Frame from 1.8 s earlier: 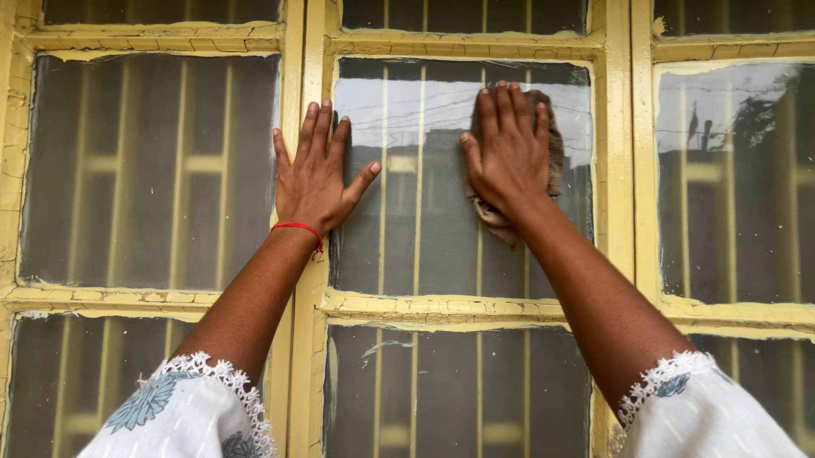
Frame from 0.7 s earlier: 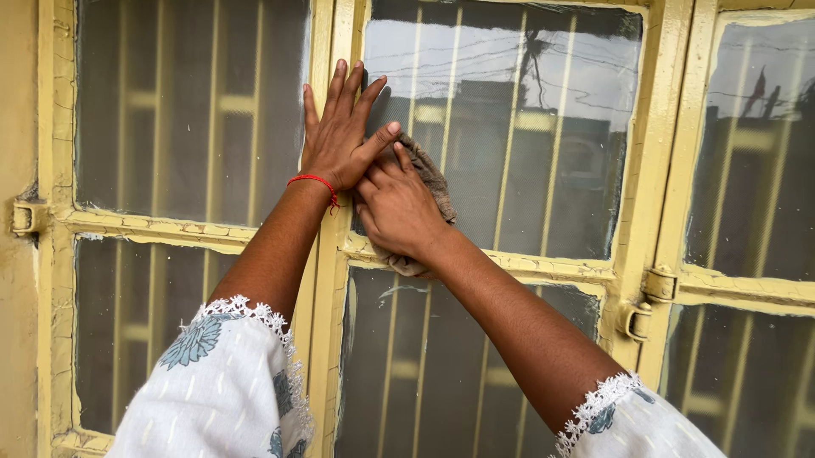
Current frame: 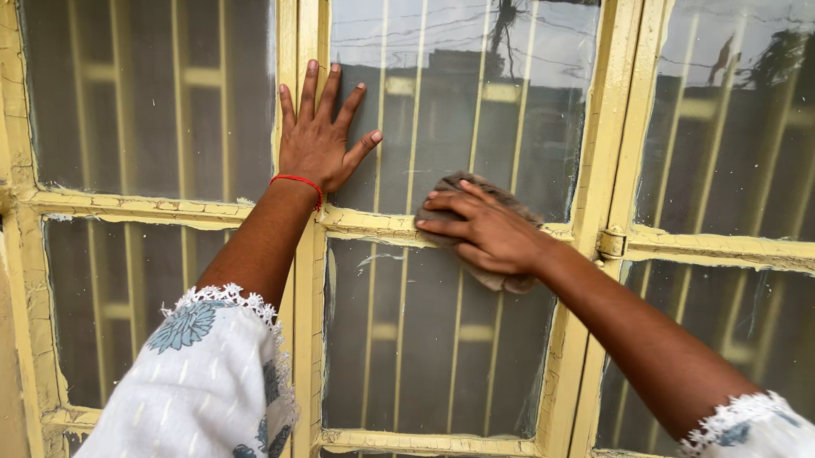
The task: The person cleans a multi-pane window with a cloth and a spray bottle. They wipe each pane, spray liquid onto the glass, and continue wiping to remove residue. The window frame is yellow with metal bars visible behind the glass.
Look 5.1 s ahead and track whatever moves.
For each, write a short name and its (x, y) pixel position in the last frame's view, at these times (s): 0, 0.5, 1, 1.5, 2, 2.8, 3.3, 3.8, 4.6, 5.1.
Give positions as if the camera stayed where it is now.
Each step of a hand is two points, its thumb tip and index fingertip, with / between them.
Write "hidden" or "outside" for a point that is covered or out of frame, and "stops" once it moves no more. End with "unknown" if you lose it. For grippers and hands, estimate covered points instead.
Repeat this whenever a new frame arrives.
gray-brown cleaning cloth: (481, 230) (510, 147) (435, 132) (538, 120) (540, 190) (550, 138) (481, 235) (399, 243) (517, 221) (542, 114)
left hand: (380, 135)/(361, 85) (396, 140)/(360, 86) (395, 138)/(363, 83) (394, 136)/(364, 83) (395, 138)/(366, 84) (394, 139)/(367, 82) (373, 171)/(360, 120) (371, 165)/(362, 118) stops
right hand: (455, 243)/(420, 223) (487, 142)/(468, 105) (398, 121)/(397, 72) (517, 105)/(522, 54) (512, 174)/(534, 127) (521, 122)/(538, 71) (443, 252)/(434, 198) (375, 265)/(341, 226) (485, 214)/(480, 169) (526, 93)/(544, 58)

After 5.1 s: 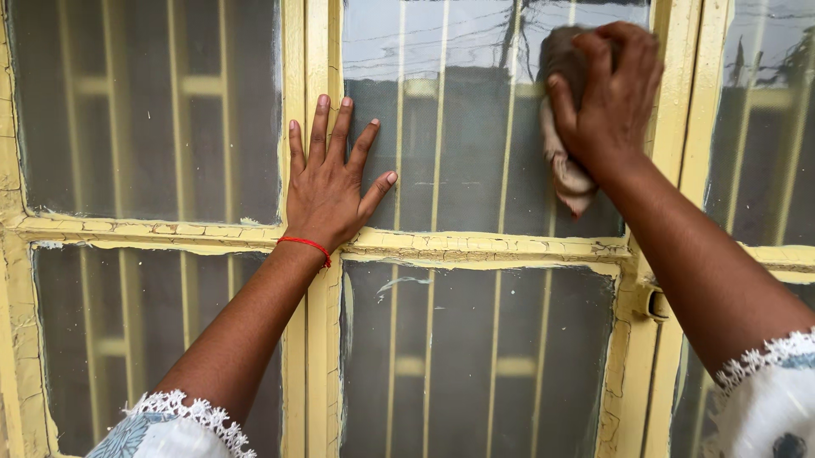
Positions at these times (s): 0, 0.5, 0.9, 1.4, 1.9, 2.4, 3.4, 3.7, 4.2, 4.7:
gray-brown cleaning cloth: (581, 111) (474, 122) (403, 209) (463, 249) (564, 159) (538, 158) (584, 107) (579, 173) (593, 271) (414, 279)
left hand: (395, 174)/(376, 120) (394, 174)/(371, 111) (362, 152)/(346, 99) (382, 154)/(363, 111) (401, 176)/(373, 118) (403, 176)/(375, 119) (398, 177)/(376, 125) (398, 177)/(373, 121) (394, 214)/(373, 156) (398, 210)/(373, 157)
right hand: (561, 89)/(583, 48) (425, 106)/(431, 69) (371, 210)/(349, 172) (435, 257)/(402, 245) (541, 147)/(526, 105) (502, 148)/(502, 99) (566, 80)/(598, 35) (565, 148)/(602, 107) (570, 249)/(590, 206) (370, 269)/(368, 223)

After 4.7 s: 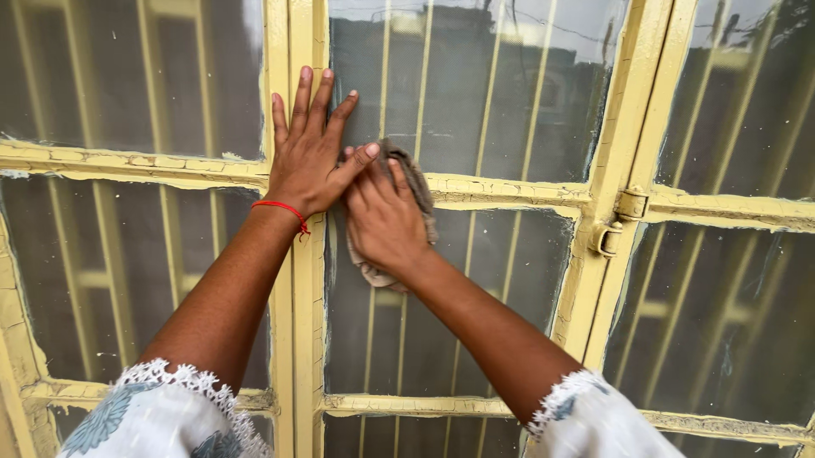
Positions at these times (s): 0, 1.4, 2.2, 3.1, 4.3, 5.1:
gray-brown cleaning cloth: (391, 216) (441, 236) (497, 239) (545, 250) (368, 243) (380, 311)
left hand: (378, 149)/(353, 93) (364, 197)/(340, 139) (359, 192)/(338, 139) (353, 227)/(331, 172) (317, 252)/(313, 189) (333, 325)/(349, 257)
right hand: (349, 206)/(348, 161) (413, 249)/(393, 208) (463, 248)/(453, 206) (523, 232)/(537, 203) (327, 247)/(321, 204) (340, 332)/(328, 300)

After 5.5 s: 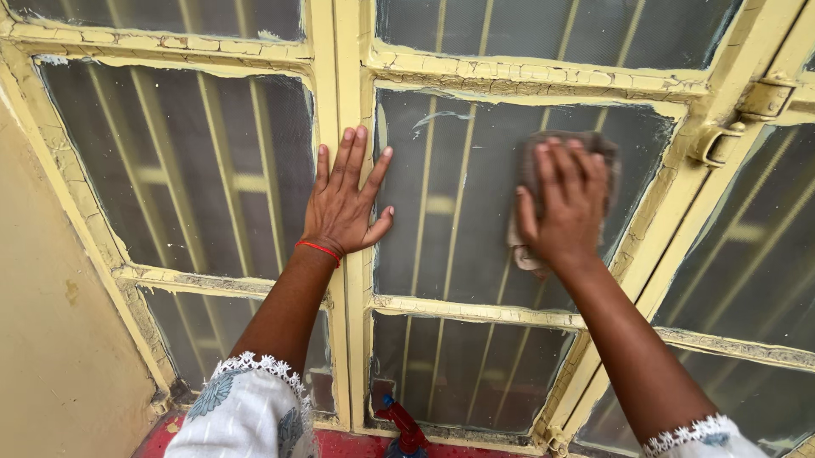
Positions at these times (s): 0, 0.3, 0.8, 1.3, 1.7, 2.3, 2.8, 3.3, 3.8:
gray-brown cleaning cloth: (565, 197) (561, 183) (453, 217) (488, 236) (447, 206) (453, 306) (589, 245) (583, 247) (530, 321)
left hand: (389, 209)/(388, 147) (387, 206)/(373, 142) (377, 198)/(373, 141) (388, 202)/(383, 143) (394, 196)/(373, 145) (389, 200)/(370, 146) (401, 200)/(368, 146) (396, 213)/(371, 165) (399, 215)/(373, 168)
right hand: (524, 193)/(545, 149) (529, 160)/(575, 126) (413, 236)/(400, 191) (460, 262)/(424, 232) (412, 217)/(394, 183) (433, 327)/(398, 307) (558, 248)/(529, 226) (552, 229)/(591, 196) (513, 302)/(530, 266)

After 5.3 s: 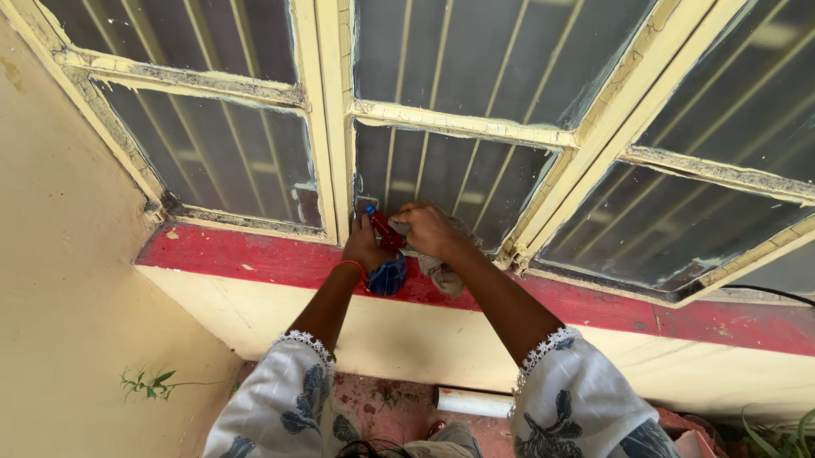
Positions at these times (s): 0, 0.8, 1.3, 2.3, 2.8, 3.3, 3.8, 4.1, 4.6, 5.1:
gray-brown cleaning cloth: (441, 252) (514, 181) outside hidden hidden hidden hidden hidden outside outside
blue spray bottle with red trigger: (386, 261) (368, 208) (351, 37) hidden hidden hidden hidden hidden hidden hidden
left hand: (393, 256)/(369, 216) (401, 163)/(397, 134) outside outside unknown
right hand: (421, 233)/(394, 219) (494, 152)/(461, 122) outside outside unknown

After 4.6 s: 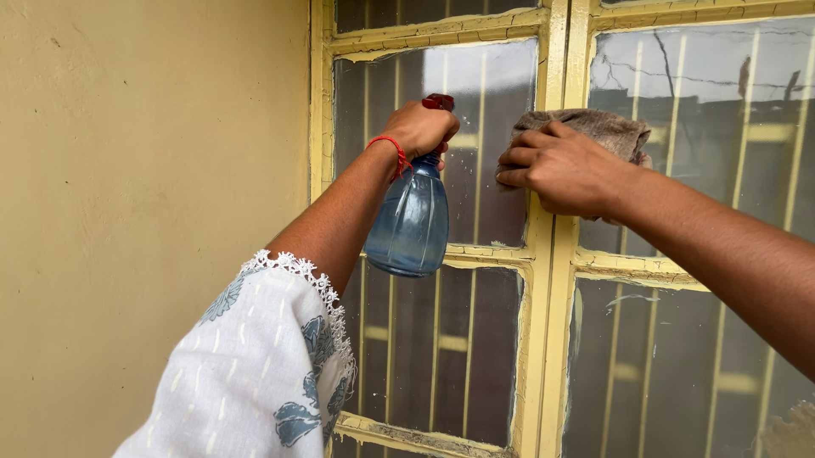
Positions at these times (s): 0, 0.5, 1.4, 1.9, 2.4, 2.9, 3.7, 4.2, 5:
gray-brown cleaning cloth: (579, 155) (487, 230) (509, 176) (508, 173) (511, 136) (436, 93) (373, 183) (454, 182) (485, 153)
blue spray bottle with red trigger: (410, 205) (404, 202) (416, 200) (410, 186) (414, 166) (347, 150) (316, 196) (356, 213) (362, 198)
left hand: (446, 133)/(444, 140) (435, 130)/(430, 139) (451, 130)/(447, 138) (451, 116)/(447, 121) (444, 94)/(442, 97) (375, 70)/(374, 74) (346, 126)/(343, 133) (394, 140)/(393, 147) (393, 130)/(390, 133)
right hand: (542, 166)/(503, 173) (454, 242)/(434, 229) (481, 159)/(478, 125) (482, 151)/(482, 125) (483, 113)/(493, 86) (404, 73)/(417, 42) (327, 203)/(325, 158) (424, 191)/(412, 152) (442, 143)/(457, 96)

